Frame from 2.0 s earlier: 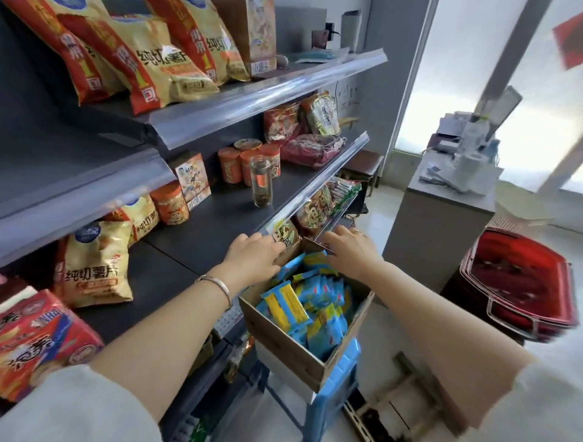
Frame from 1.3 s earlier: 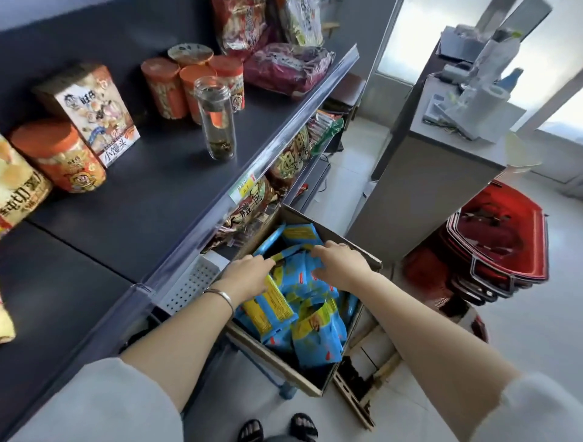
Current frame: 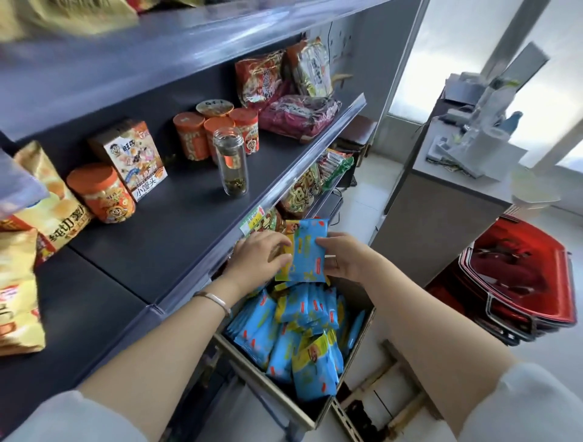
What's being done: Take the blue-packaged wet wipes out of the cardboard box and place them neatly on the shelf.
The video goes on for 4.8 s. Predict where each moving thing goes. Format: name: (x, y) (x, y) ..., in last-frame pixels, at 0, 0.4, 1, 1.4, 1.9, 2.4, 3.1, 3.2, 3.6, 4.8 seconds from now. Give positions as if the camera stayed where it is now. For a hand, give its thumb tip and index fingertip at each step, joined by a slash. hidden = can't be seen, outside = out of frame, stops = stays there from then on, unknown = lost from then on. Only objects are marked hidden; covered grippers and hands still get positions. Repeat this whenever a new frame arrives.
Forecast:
blue and yellow wet wipes pack: (302, 251) (297, 274) (244, 303) (238, 307) (247, 279) (180, 258) hidden hidden hidden hidden
blue and yellow wet wipes pack: hidden hidden (293, 304) (290, 303) (305, 269) (283, 217) hidden hidden hidden hidden
left hand: (291, 254)/(291, 243) (286, 260)/(286, 216) (242, 296)/(238, 289) (240, 297)/(233, 290) (251, 268)/(245, 262) (181, 234)/(170, 227) unknown
right hand: (316, 242)/(311, 241) (295, 256)/(294, 260) (305, 289)/(308, 291) (299, 295)/(299, 264) (315, 272)/(318, 267) (296, 224)/(300, 223) unknown

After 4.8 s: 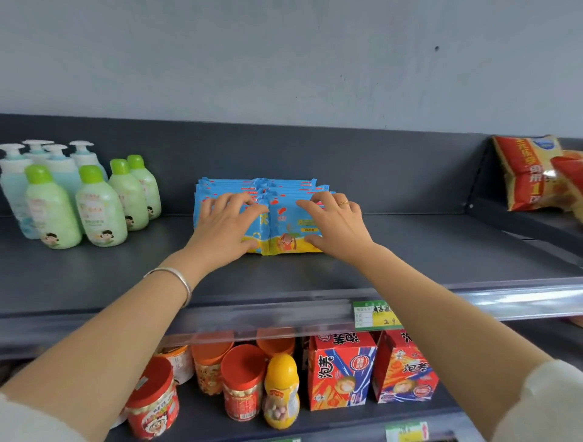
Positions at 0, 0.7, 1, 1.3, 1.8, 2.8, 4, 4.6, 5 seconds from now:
blue and yellow wet wipes pack: (237, 228) (217, 262) (217, 262) (231, 263) (225, 263) (234, 226) (234, 226) (237, 230) hidden
blue and yellow wet wipes pack: (298, 227) (307, 256) (307, 256) (303, 257) (304, 252) (299, 222) (298, 224) (288, 220) (288, 220)
left hand: (259, 239)/(265, 205) (335, 250)/(334, 231) (305, 248)/(300, 232) (263, 254)/(262, 237) (256, 261)/(243, 244) (251, 228)/(263, 186) (259, 238)/(260, 190) (366, 211)/(366, 198) outside
right hand: (306, 232)/(299, 198) (384, 255)/(375, 231) (341, 251)/(335, 229) (300, 262)/(300, 234) (295, 269)/(300, 230) (304, 227)/(301, 200) (293, 229)/(296, 192) (389, 223)/(390, 200) outside

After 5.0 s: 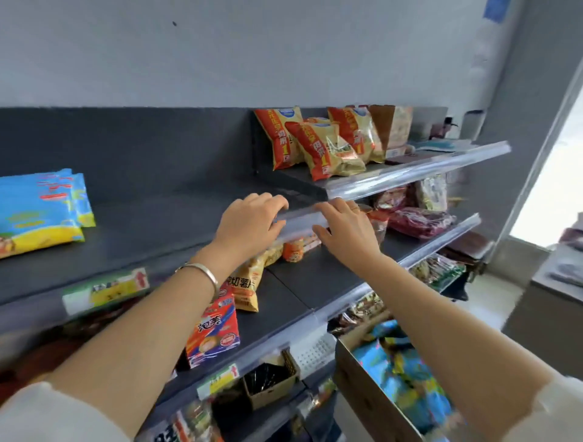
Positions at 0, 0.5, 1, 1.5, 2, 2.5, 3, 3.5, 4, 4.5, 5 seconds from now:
blue and yellow wet wipes pack: hidden (425, 400) (425, 400) (423, 399) (416, 349) (418, 342) (399, 346) (391, 318) (386, 321) (396, 320) (391, 290)
blue and yellow wet wipes pack: hidden hidden hidden hidden (426, 394) (426, 394) (424, 392) (422, 364) (415, 364) (417, 354) (432, 311)
left hand: (285, 215)/(285, 201) (405, 306)/(403, 297) (418, 348)/(420, 344) (428, 385)/(430, 383) (402, 325)/(404, 324) (408, 336)/(415, 325) (392, 339)/(389, 336) (382, 315)/(377, 313) (378, 319)/(374, 316) (389, 319)/(383, 316) (382, 288)/(379, 281)
right hand: (315, 225)/(315, 204) (438, 322)/(436, 305) (431, 365)/(431, 358) (441, 373)/(438, 370) (441, 358)/(426, 345) (424, 354)/(431, 352) (423, 389)/(440, 385) (429, 358)/(427, 357) (424, 373)/(434, 361) (428, 360)/(436, 355) (436, 309)/(440, 309)

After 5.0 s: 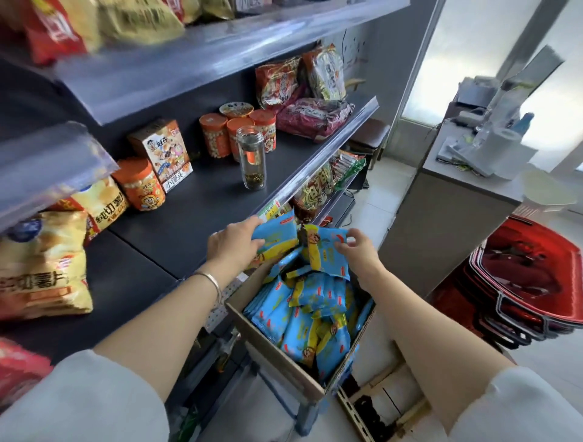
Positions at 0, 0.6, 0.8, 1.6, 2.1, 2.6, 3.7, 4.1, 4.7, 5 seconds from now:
blue and yellow wet wipes pack: (273, 238) outside hidden hidden hidden hidden hidden hidden hidden hidden
blue and yellow wet wipes pack: (326, 251) (130, 232) hidden hidden hidden hidden hidden hidden hidden hidden
left hand: (264, 235)/(260, 224) outside unknown
right hand: (333, 241)/(337, 239) (150, 146)/(154, 171) unknown

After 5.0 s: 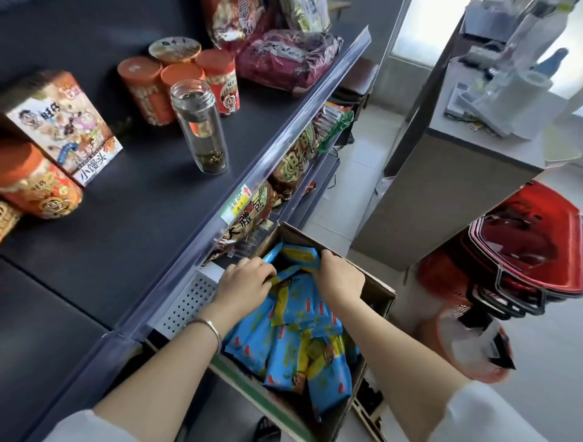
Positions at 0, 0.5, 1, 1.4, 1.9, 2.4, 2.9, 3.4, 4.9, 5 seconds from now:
blue and yellow wet wipes pack: (302, 257) (304, 257) (304, 262) (295, 293) (287, 261) (267, 298) (253, 290) (252, 280) hidden hidden
blue and yellow wet wipes pack: (291, 301) (291, 301) (291, 301) (291, 301) (291, 301) (291, 301) (291, 299) (305, 294) hidden hidden
left hand: (272, 275)/(277, 266) (277, 254)/(283, 242) (292, 248)/(295, 239) (303, 287)/(298, 282) (269, 255)/(237, 220) (269, 293)/(258, 286) (255, 283)/(242, 276) (256, 276)/(244, 268) unknown
right hand: (316, 264)/(324, 264) (330, 258)/(324, 252) (336, 263)/(327, 257) (335, 274)/(323, 270) (296, 276)/(295, 271) (292, 273)/(290, 271) (290, 296)/(307, 281) (311, 288)/(318, 283) unknown

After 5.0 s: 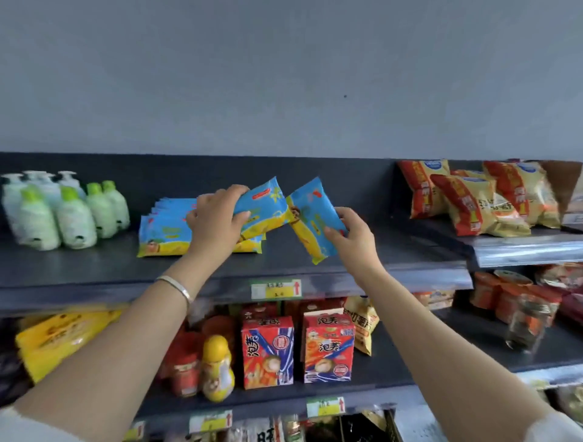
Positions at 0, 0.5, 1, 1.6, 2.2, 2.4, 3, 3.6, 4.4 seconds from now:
blue and yellow wet wipes pack: (261, 210) (162, 238) (167, 236) (155, 241) hidden hidden hidden hidden hidden
blue and yellow wet wipes pack: (314, 219) (221, 235) (221, 233) (226, 238) hidden hidden hidden hidden hidden
left hand: (243, 208)/(244, 189) (160, 232)/(166, 215) (171, 240)/(180, 210) (215, 233)/(222, 218) (461, 322)/(466, 311) (542, 374)/(547, 360) outside outside outside
right hand: (325, 225)/(324, 212) (233, 229)/(229, 217) (236, 237)/(236, 214) (260, 234)/(262, 217) (505, 355)/(507, 339) outside outside outside outside

